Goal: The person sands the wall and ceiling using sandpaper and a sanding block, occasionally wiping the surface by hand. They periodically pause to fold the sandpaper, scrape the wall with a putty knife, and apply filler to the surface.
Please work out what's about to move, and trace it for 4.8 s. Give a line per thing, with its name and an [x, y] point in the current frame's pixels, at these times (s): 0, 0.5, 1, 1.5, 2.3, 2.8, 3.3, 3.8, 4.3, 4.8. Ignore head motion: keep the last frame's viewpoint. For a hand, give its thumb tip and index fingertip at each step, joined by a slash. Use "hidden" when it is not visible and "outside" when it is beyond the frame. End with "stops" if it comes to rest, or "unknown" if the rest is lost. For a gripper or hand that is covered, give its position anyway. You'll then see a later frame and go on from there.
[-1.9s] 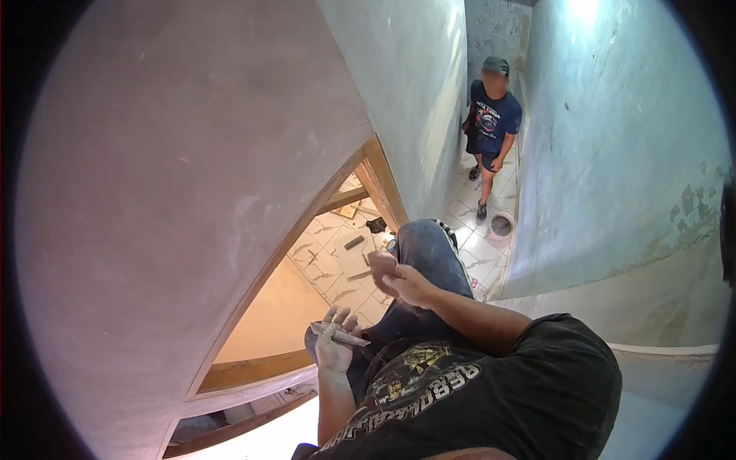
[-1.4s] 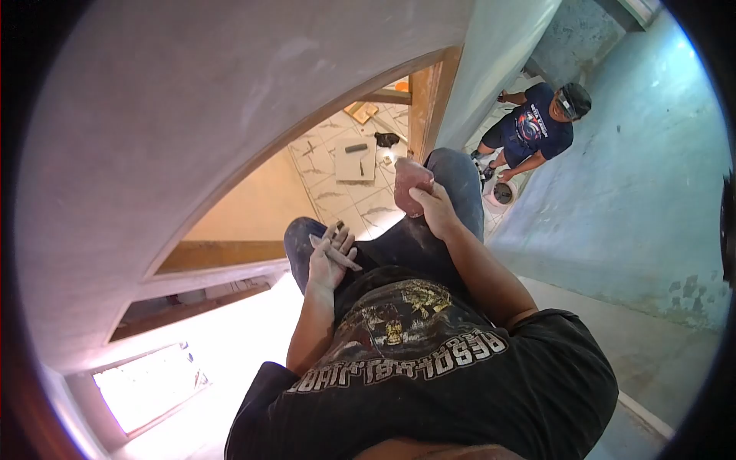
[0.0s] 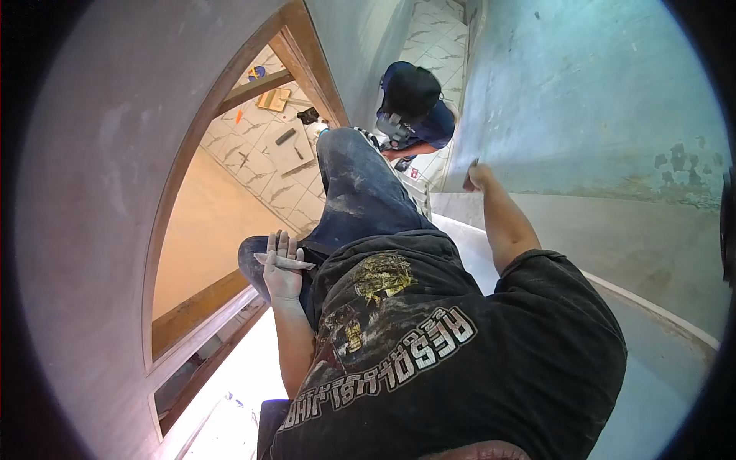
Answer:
folded reddish-brown sandpaper: [471, 176] [445, 204] [441, 202] outside [230, 22] outside outside hidden hidden hidden
right hand: [469, 161]/[466, 174] [438, 188]/[437, 203] [434, 193]/[439, 204] [331, 15]/outside [222, 44]/[219, 14] [221, 0]/outside outside unknown

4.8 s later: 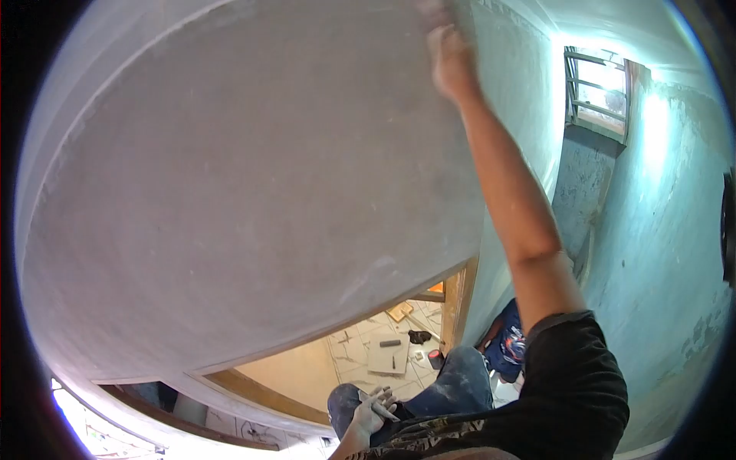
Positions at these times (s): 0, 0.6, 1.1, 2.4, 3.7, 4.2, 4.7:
folded reddish-brown sandpaper: [435, 16] [390, 63] [364, 266] [367, 360] hidden hidden [405, 375]
plaster-covered putty knife: [379, 407] [377, 407] [378, 408] [346, 383] [335, 422] [332, 433] [362, 423]
left hand: [376, 397]/[379, 390] [373, 399]/[377, 391] [371, 395]/[376, 387] [345, 383]/[348, 378] [330, 410]/[335, 404] [325, 419]/[331, 413] [356, 402]/[364, 400]
right hand: [423, 37]/[421, 36] [402, 109]/[403, 100] [378, 264]/[368, 252] [376, 368]/[371, 355] [351, 180]/[363, 178] [382, 225]/[388, 222] [411, 371]/[400, 372]

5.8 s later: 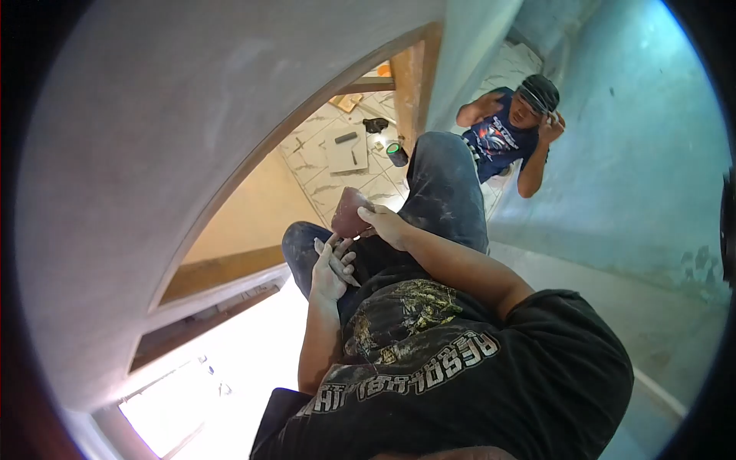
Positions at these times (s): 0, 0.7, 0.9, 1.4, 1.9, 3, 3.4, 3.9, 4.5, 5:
folded reddish-brown sandpaper: [351, 213] [355, 213] [354, 212] [336, 245] [320, 241] [68, 379] hidden [69, 379] [64, 329] hidden
plaster-covered putty knife: [336, 263] [344, 268] [341, 264] hidden hidden [424, 13] outside outside outside outside
left hand: [325, 243]/[338, 234] [325, 248]/[337, 237] [324, 249]/[337, 237] [315, 237]/[321, 223] [330, 270]/[335, 244] [65, 369]/[60, 368] unknown
right hand: [360, 209]/[350, 215] [358, 203]/[351, 202] [358, 203]/[351, 203] [343, 242]/[332, 232] [326, 244]/[325, 234] [415, 35]/[402, 1] unknown

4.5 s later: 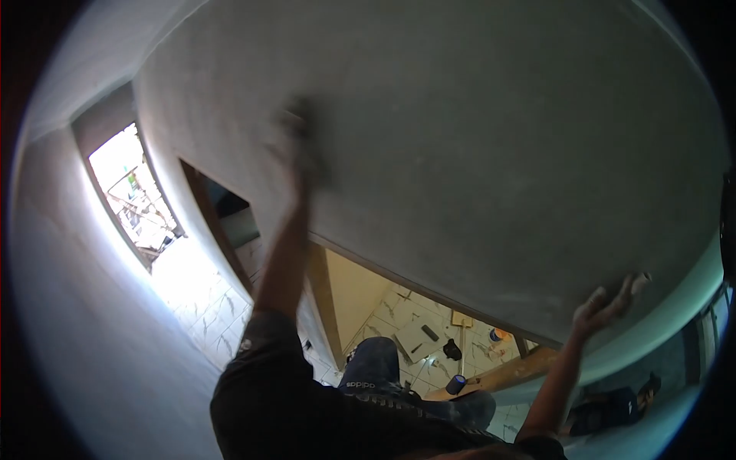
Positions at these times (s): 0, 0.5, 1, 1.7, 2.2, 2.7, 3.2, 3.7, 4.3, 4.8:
folded reddish-brown sandpaper: [298, 117] [315, 11] [476, 366] [513, 352] [533, 283] [632, 273] [632, 195] [553, 122] [591, 127] [506, 170]
plaster-covered putty knife: [631, 289] [636, 295] [560, 327] [446, 353] [408, 350] [388, 347] [378, 351] [381, 347] [364, 354] [353, 362]
left hand: [298, 135]/[293, 113] [360, 35]/[365, 11] [462, 368]/[476, 360] [441, 334]/[455, 337] [401, 329]/[416, 338] [384, 327]/[398, 334] [372, 332]/[386, 341] [379, 328]/[392, 337] [359, 333]/[372, 341] [346, 344]/[364, 350]
right hand: [607, 287]/[635, 274] [609, 286]/[634, 274] [533, 378]/[524, 355] [521, 372]/[511, 368] [540, 296]/[556, 283] [575, 275]/[584, 269] [595, 226]/[606, 209] [615, 132]/[621, 112] [650, 142]/[650, 136] [524, 204]/[526, 185]

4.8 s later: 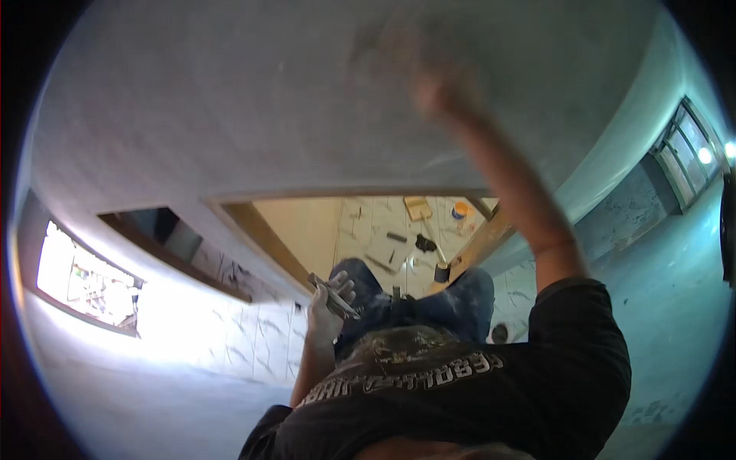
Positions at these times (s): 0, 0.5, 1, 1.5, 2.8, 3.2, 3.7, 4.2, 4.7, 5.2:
folded reddish-brown sandpaper: [384, 46] [408, 216] [421, 236] [417, 271] outside [546, 178] [545, 205] [464, 232] [423, 256] [621, 160]
plaster-covered putty knife: [333, 297] [315, 295] [354, 285] [382, 293] [439, 277] [441, 279] [438, 280] [487, 254] [439, 249] [385, 243]
left hand: [318, 283]/[336, 280] [302, 285]/[320, 281] [350, 266]/[358, 265] [382, 253]/[392, 258] outside [538, 175]/[553, 172] [547, 205]/[555, 206] [468, 228]/[470, 218] [426, 260]/[434, 250] [363, 230]/[375, 229]
right hand: [416, 70]/[411, 52] [429, 214]/[421, 197] [422, 251]/[419, 239] [430, 265]/[415, 261] [446, 266]/[427, 269] [444, 269]/[430, 271] [436, 276]/[428, 282] [483, 252]/[477, 236] [431, 258]/[413, 251] [603, 164]/[612, 149]

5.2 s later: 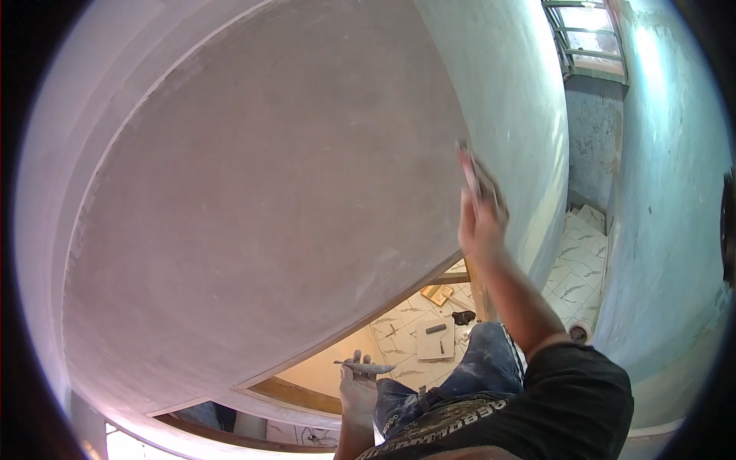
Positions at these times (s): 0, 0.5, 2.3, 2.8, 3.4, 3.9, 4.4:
folded reddish-brown sandpaper: [470, 172] hidden [455, 108] [454, 112] [452, 117] [434, 104] [336, 72]
plaster-covered putty knife: [365, 367] [368, 374] [387, 385] [380, 388] [381, 389] [382, 391] [370, 399]
left hand: [343, 366]/[350, 361] [349, 372]/[356, 367] [369, 377]/[378, 372] [364, 384]/[371, 379] [364, 383]/[370, 378] [366, 384]/[373, 380] [358, 390]/[368, 387]
right hand: [455, 197]/[454, 174] [392, 20]/[402, 18] [441, 122]/[444, 97] [385, 72]/[395, 59] [433, 140]/[441, 112] [410, 130]/[417, 116] [317, 99]/[329, 66]

